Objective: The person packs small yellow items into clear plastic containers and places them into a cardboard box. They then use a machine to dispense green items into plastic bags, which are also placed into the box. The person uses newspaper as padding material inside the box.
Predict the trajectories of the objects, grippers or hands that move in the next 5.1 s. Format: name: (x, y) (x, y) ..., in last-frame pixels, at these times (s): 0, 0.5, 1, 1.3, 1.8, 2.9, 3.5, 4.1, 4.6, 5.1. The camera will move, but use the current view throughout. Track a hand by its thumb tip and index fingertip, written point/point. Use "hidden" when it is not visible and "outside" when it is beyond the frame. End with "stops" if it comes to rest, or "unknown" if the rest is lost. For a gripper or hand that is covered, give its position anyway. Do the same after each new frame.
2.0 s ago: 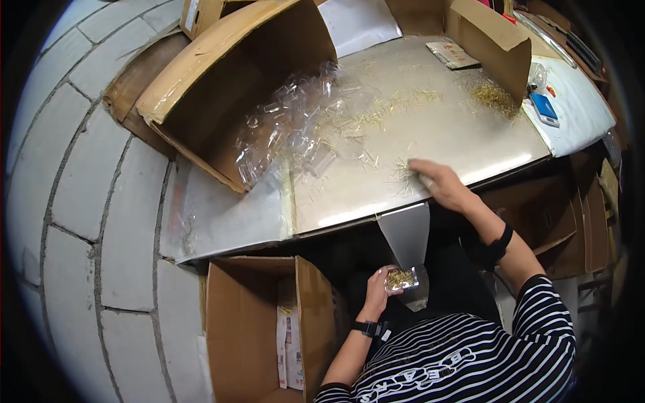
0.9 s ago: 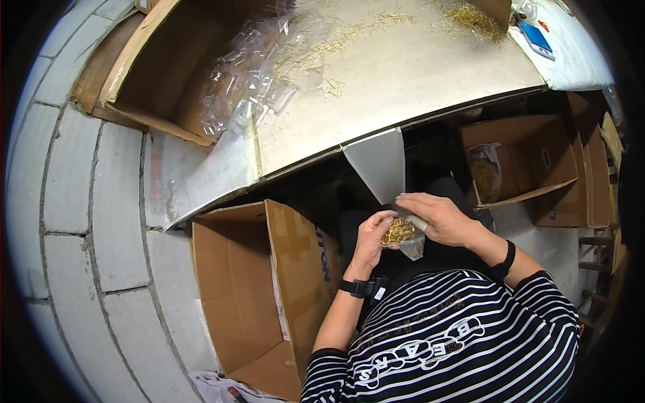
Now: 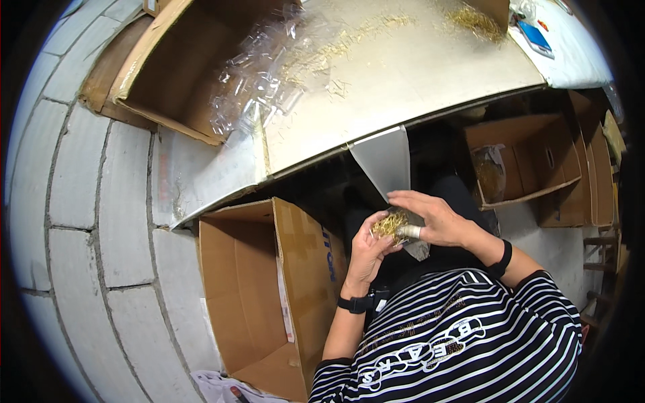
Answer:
clear plastic container: (391, 227) (380, 234) (401, 212) (404, 210) (402, 225) (395, 217) (398, 217) (392, 216) (391, 211) (384, 209)
left hand: (390, 234)/(386, 213) (366, 230)/(375, 223) (380, 199)/(395, 200) (383, 193)/(397, 191) (388, 210)/(401, 211) (379, 205)/(390, 201) (378, 205)/(386, 202) (375, 205)/(382, 201) (372, 204)/(381, 199) (367, 205)/(374, 200)
right hand: (404, 229)/(394, 201) (343, 118)/(332, 104) (381, 107)/(367, 95) (404, 178)/(388, 170) (424, 204)/(418, 195) (408, 221)/(393, 203) (401, 231)/(390, 202) (395, 218)/(383, 197) (391, 222)/(387, 186) (399, 233)/(391, 229)

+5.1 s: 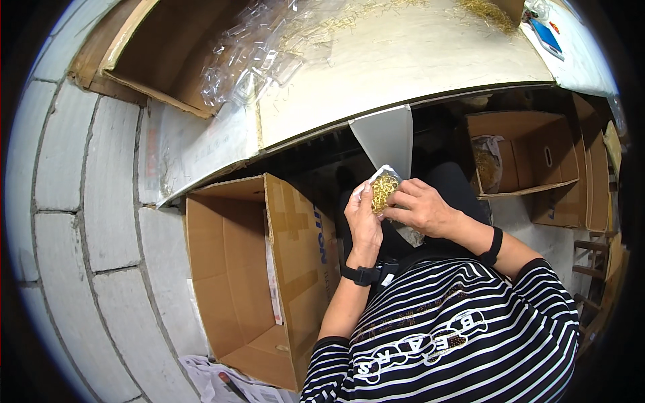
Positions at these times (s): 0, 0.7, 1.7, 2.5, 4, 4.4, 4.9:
clear plastic container: (384, 190) (383, 192) (395, 204) (393, 202) (376, 205) (291, 204) (230, 243)
left hand: (365, 186)/(373, 181) (377, 189)/(381, 180) (378, 198)/(387, 183) (380, 207)/(383, 184) (358, 196)/(370, 187) (259, 205)/(282, 189) (225, 252)/(231, 242)
right hand: (398, 217)/(390, 212) (407, 204)/(398, 189) (397, 183)/(390, 179) (399, 185)/(389, 171) (396, 217)/(382, 192) (401, 182)/(381, 161) (397, 148)/(366, 129)

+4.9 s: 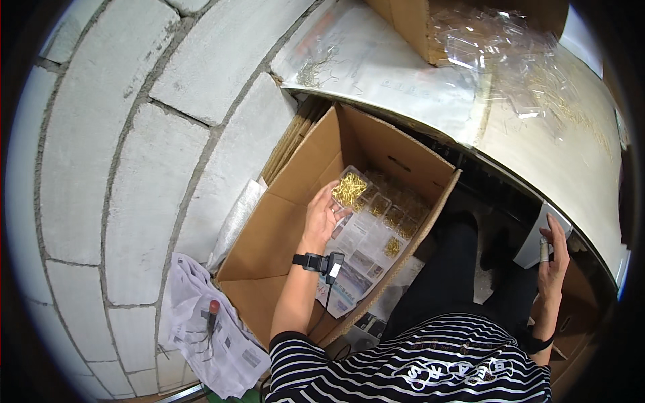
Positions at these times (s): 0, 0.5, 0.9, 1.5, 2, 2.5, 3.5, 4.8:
clear plastic container: (350, 188) (376, 237) (381, 237) (381, 237) hidden hidden hidden hidden
clear plastic container: (555, 123) (555, 123) (555, 123) (555, 123) (555, 123) (546, 114) (492, 267) (508, 277)
left hand: (328, 189)/(339, 184) (368, 236)/(371, 233) (372, 248)/(371, 244) (374, 252)/(373, 251) (343, 204)/(345, 206) (541, 123)/(523, 126) (481, 262)/(485, 248) (492, 252)/(499, 258)
right hand: (547, 246)/(549, 218) (542, 228)/(537, 202) (529, 234)/(524, 208) (523, 245)/(517, 224) (601, 141)/(612, 144) (566, 153)/(570, 132) (550, 187)/(556, 164) (511, 284)/(510, 269)

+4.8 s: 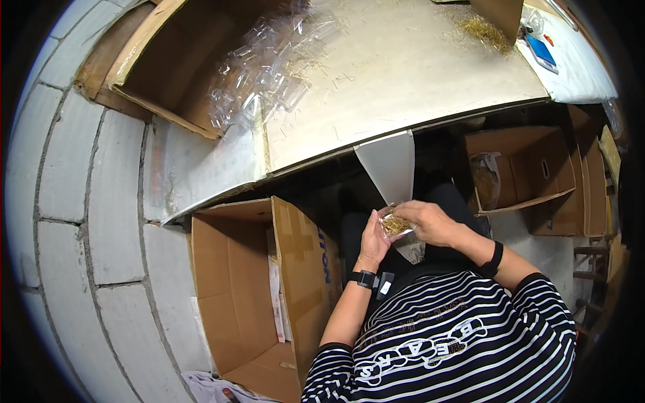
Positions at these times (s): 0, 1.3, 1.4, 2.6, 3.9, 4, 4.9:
clear plastic container: (395, 224) (389, 201) (388, 201) hidden (397, 217) (398, 218) (362, 237)
left hand: (378, 213)/(393, 209) (412, 195)/(419, 190) (415, 194)/(421, 189) (362, 200)/(397, 191) (378, 207)/(398, 200) (379, 207)/(399, 201) (346, 228)/(355, 222)
right hand: (413, 222)/(397, 213) (415, 208)/(414, 181) (414, 215)/(410, 187) (402, 234)/(390, 196) (415, 194)/(413, 191) (415, 194)/(413, 190) (330, 110)/(322, 96)

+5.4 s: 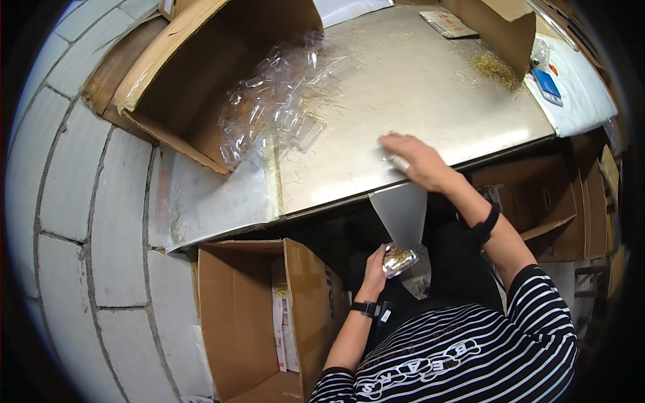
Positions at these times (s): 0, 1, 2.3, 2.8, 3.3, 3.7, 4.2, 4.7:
clear plastic container: (400, 261) (378, 270) hidden hidden hidden hidden hidden hidden
clear plastic container: hidden hidden hidden hidden (373, 103) (388, 154) (353, 150) (314, 162)
clear plastic container: hidden hidden hidden hidden (344, 76) (362, 115) stops
left hand: (383, 246)/(395, 247) (362, 257)/(371, 257) (300, 304)/(304, 301) (252, 319)/(252, 317) (250, 213)/(249, 197) (393, 156)/(370, 132) (374, 162)/(364, 143) (331, 159)/(311, 151)
right hand: (395, 161)/(383, 141) (433, 260)/(421, 251) (403, 236)/(388, 225) (395, 30)/(407, 24) (361, 76)/(355, 64) (392, 122)/(385, 102) (440, 95)/(444, 78) (388, 104)/(393, 85)

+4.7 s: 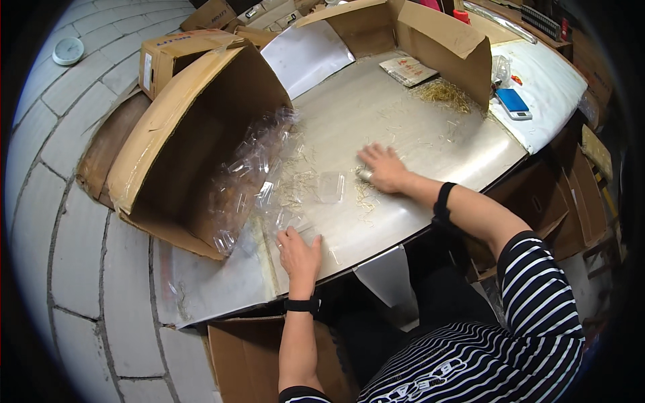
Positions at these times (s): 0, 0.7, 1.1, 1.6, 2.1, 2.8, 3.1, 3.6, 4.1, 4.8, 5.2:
clear plastic container: (301, 236) (306, 222) (342, 313) (405, 305) (408, 307) (382, 313) (381, 311) (387, 313) (407, 302) stops
left hand: (314, 238)/(295, 233) (293, 230)/(278, 225) (324, 311)/(319, 317) (386, 293)/(397, 287) (390, 297)/(403, 295) (372, 313)/(377, 301) (376, 317)/(374, 301) (381, 322)/(378, 305) (389, 294)/(396, 288) (385, 297)/(394, 293) (385, 300)/(396, 296)
right hand: (360, 173)/(361, 151) (362, 202)/(367, 176) (363, 204)/(357, 183) (369, 257)/(362, 233) (455, 242)/(446, 229) (400, 110)/(409, 95) (378, 165)/(369, 145) (386, 187)/(391, 166) (343, 261)/(331, 254) (375, 266)/(365, 250) (394, 267)/(383, 253)

